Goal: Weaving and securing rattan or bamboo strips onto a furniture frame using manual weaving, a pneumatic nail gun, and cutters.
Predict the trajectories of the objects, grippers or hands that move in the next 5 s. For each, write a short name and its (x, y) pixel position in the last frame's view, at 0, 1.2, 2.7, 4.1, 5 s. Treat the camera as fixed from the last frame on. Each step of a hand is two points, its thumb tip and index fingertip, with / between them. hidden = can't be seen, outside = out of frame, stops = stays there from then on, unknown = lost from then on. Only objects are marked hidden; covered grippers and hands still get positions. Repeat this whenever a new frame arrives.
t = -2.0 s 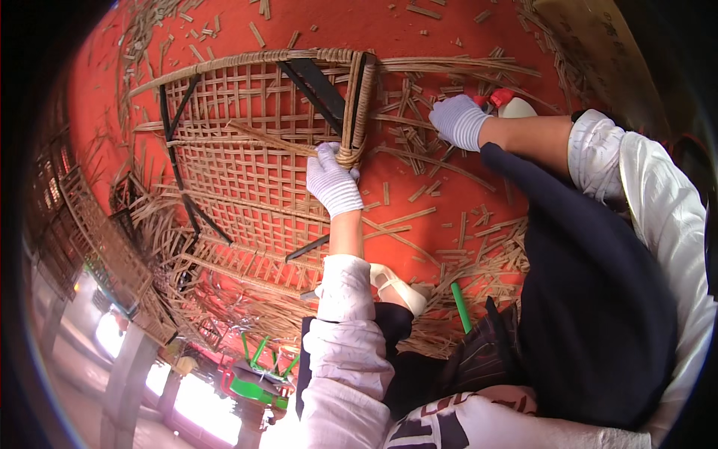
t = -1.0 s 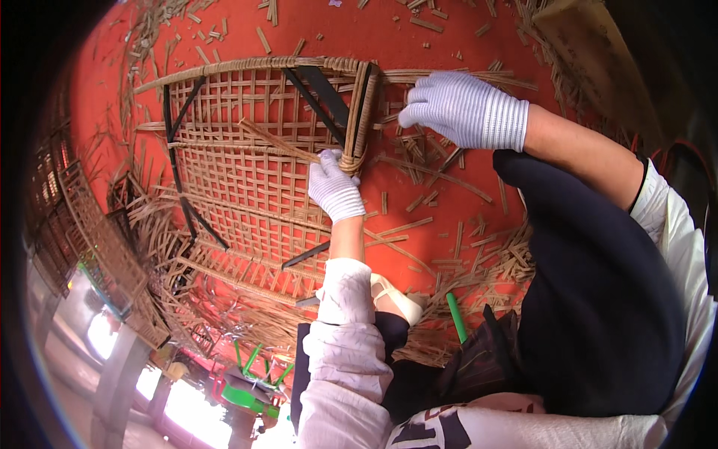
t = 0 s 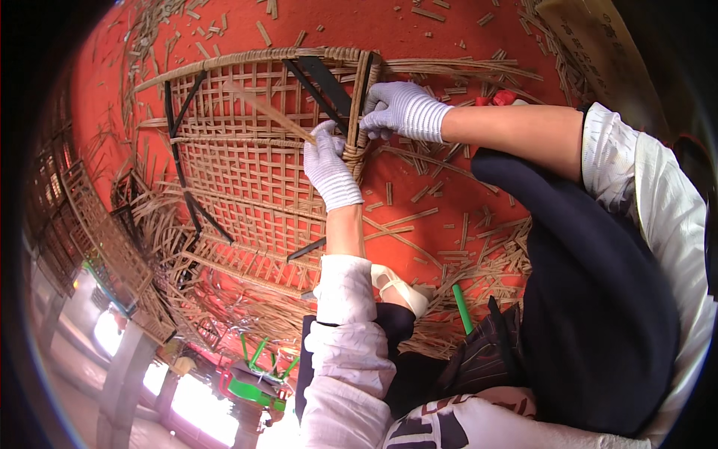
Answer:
rattan binding strip: (275, 114) (339, 99) hidden (340, 95) (321, 80)
short rattan piece: (361, 121) (366, 122) (364, 122) (359, 119) (376, 114)
left hand: (322, 127)/(330, 124) (357, 127)/(344, 121) unknown
right hand: (360, 124)/(371, 120) (369, 120)/(368, 119) (368, 120)/(370, 114) (370, 116)/(376, 122) (385, 80)/(391, 80)

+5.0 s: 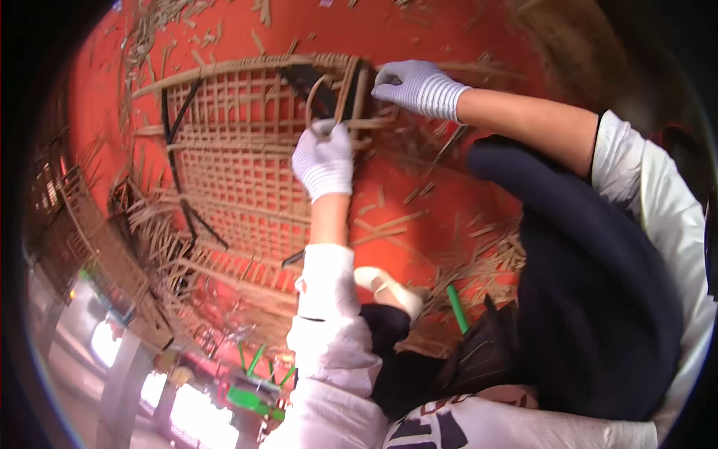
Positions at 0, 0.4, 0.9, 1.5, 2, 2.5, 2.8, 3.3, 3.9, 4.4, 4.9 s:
woven rattan furniture frame: (252, 166) (248, 156) (239, 161) (253, 182) (264, 176) (259, 188) (261, 187) (261, 189) (261, 190) (269, 194) (269, 194)
gray pneumatic nail gun: hidden hidden hidden hidden (452, 51) (420, 145) (415, 137) (408, 138) (398, 140) (390, 130) (395, 121)
rattan binding strip: (314, 92) (309, 119) (310, 101) (323, 95) (337, 90) (337, 96) (347, 87) (349, 85) (347, 82) (348, 133) (324, 135)
left hand: (338, 127)/(333, 127) (328, 136)/(321, 137) (330, 131)/(325, 133) (341, 117)/(338, 118) (346, 127)/(341, 128) (346, 129)/(342, 131) (350, 126)/(344, 129) (349, 126)/(344, 129) (350, 126)/(346, 128) (362, 148)/(348, 133) (364, 148)/(350, 133)

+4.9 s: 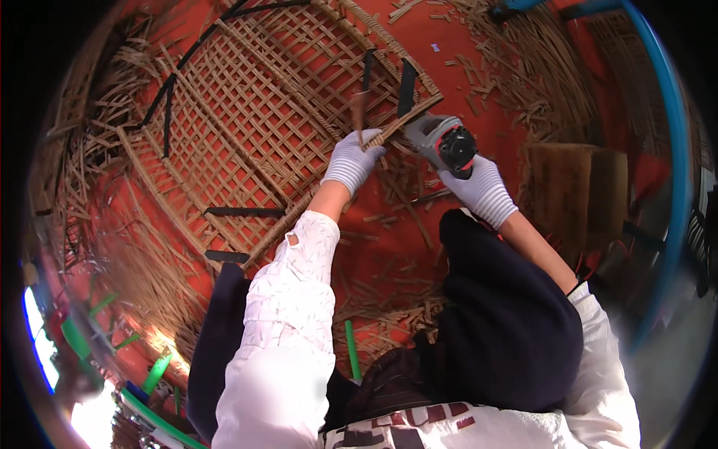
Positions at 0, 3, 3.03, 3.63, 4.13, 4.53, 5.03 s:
woven rattan furniture frame: (269, 121) outside outside outside outside outside outside
left hand: (380, 148)/(377, 130) outside/(595, 442) outside/(594, 448) outside/(587, 446) outside (587, 438)/(619, 436) (611, 413)/(639, 404)
right hand: (443, 173)/(448, 164) outside outside unknown

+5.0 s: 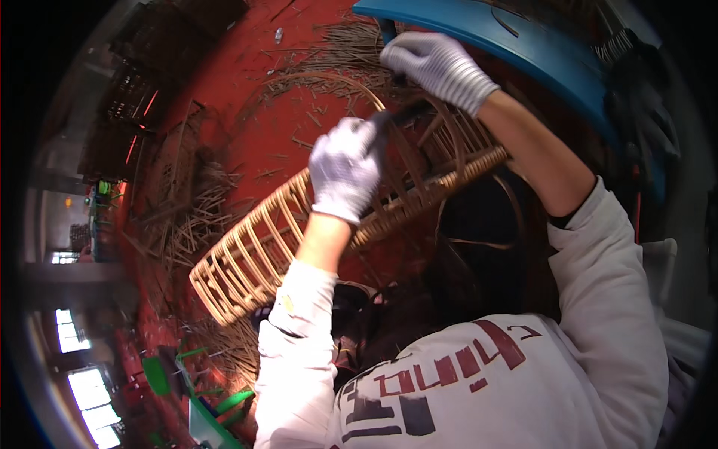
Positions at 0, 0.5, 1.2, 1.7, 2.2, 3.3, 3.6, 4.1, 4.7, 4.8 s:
woven rattan furniture frame: (342, 208) (288, 177) (226, 213) (216, 232) (219, 241) (296, 216) (332, 236) (316, 257) (328, 262) (330, 262)
long rattan weaving strip: (365, 92) (261, 137) hidden hidden hidden (304, 142) (350, 154) (343, 171) (354, 185) (353, 182)
thin short rattan strip: hidden hidden hidden hidden (332, 154) (439, 38) (376, 157) (381, 184) (381, 198) (383, 198)
left hand: (380, 139)/(384, 118) (247, 122)/(246, 103) (131, 271)/(130, 258) (136, 343)/(139, 333) (140, 359)/(143, 350) (305, 171)/(307, 148) (349, 192)/(359, 168) (352, 221)/(358, 198) (363, 220)/(366, 200) (366, 220)/(368, 200)
right hand: (385, 58)/(387, 59) (501, 87)/(494, 81) (371, 181)/(374, 181) (329, 169)/(328, 162) (337, 170)/(336, 167) (457, 57)/(448, 47) (402, 176)/(394, 167) (369, 171)/(374, 167) (383, 208)/(376, 193) (390, 208)/(379, 191)

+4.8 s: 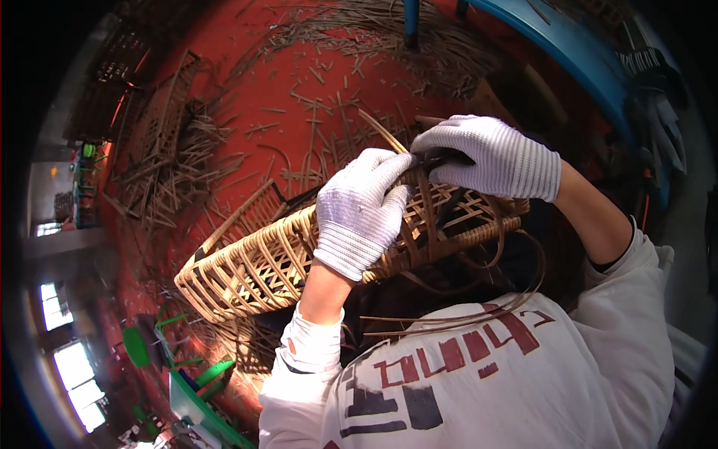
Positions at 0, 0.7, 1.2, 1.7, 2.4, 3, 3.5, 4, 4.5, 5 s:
woven rattan furniture frame: (348, 241) (349, 230) (359, 227) (359, 227) (363, 230) (362, 230) (358, 231) (356, 234) (360, 234) (355, 240)
long rattan weaving strip: (386, 135) (417, 187) (415, 192) (412, 199) (414, 205) (416, 218) (432, 204) (429, 229) (427, 214) (473, 192)
thin short rattan strip: (426, 159) (454, 148) (471, 146) (468, 154) (470, 156) (471, 158) (471, 160) (469, 159) (459, 162) hidden
left hand: (399, 186)/(404, 160) (399, 187)/(405, 157) (400, 185)/(412, 158) (408, 193)/(412, 167) (404, 192)/(414, 165) (411, 197)/(414, 170) stops
right hand: (436, 173)/(422, 150) (495, 162)/(491, 148) (428, 193)/(418, 174) (426, 200)/(427, 216) (425, 196)/(426, 217) (420, 198)/(424, 213) (437, 207)/(433, 228) (431, 197)/(420, 197) (493, 177)/(492, 159) (432, 174)/(422, 170)

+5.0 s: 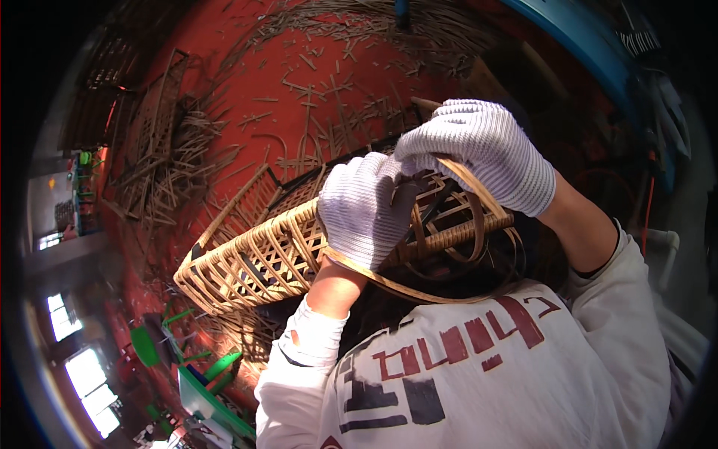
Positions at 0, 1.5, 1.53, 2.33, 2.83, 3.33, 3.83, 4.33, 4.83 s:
woven rattan furniture frame: (346, 230) (353, 227) (354, 226) (354, 225) (353, 226) (353, 226) (351, 227) (354, 226) (362, 217)
long rattan weaving strip: (466, 177) (411, 178) (411, 178) (431, 193) (414, 130) (401, 136) (406, 122) (422, 169) (406, 172)
left hand: (407, 185)/(404, 160) (413, 189)/(411, 162) (412, 189)/(411, 162) (412, 188)/(418, 161) (411, 174)/(405, 166) (423, 184)/(413, 160) (422, 190)/(414, 159) (419, 182)/(419, 159) (410, 181)/(405, 163)
right hand: (420, 160)/(409, 156) (433, 204)/(434, 196) (426, 206)/(426, 199) (436, 208)/(421, 217) (426, 160)/(416, 131) (406, 149)/(410, 147) (408, 140)/(418, 138) (413, 127)/(417, 125) (432, 211)/(436, 194)

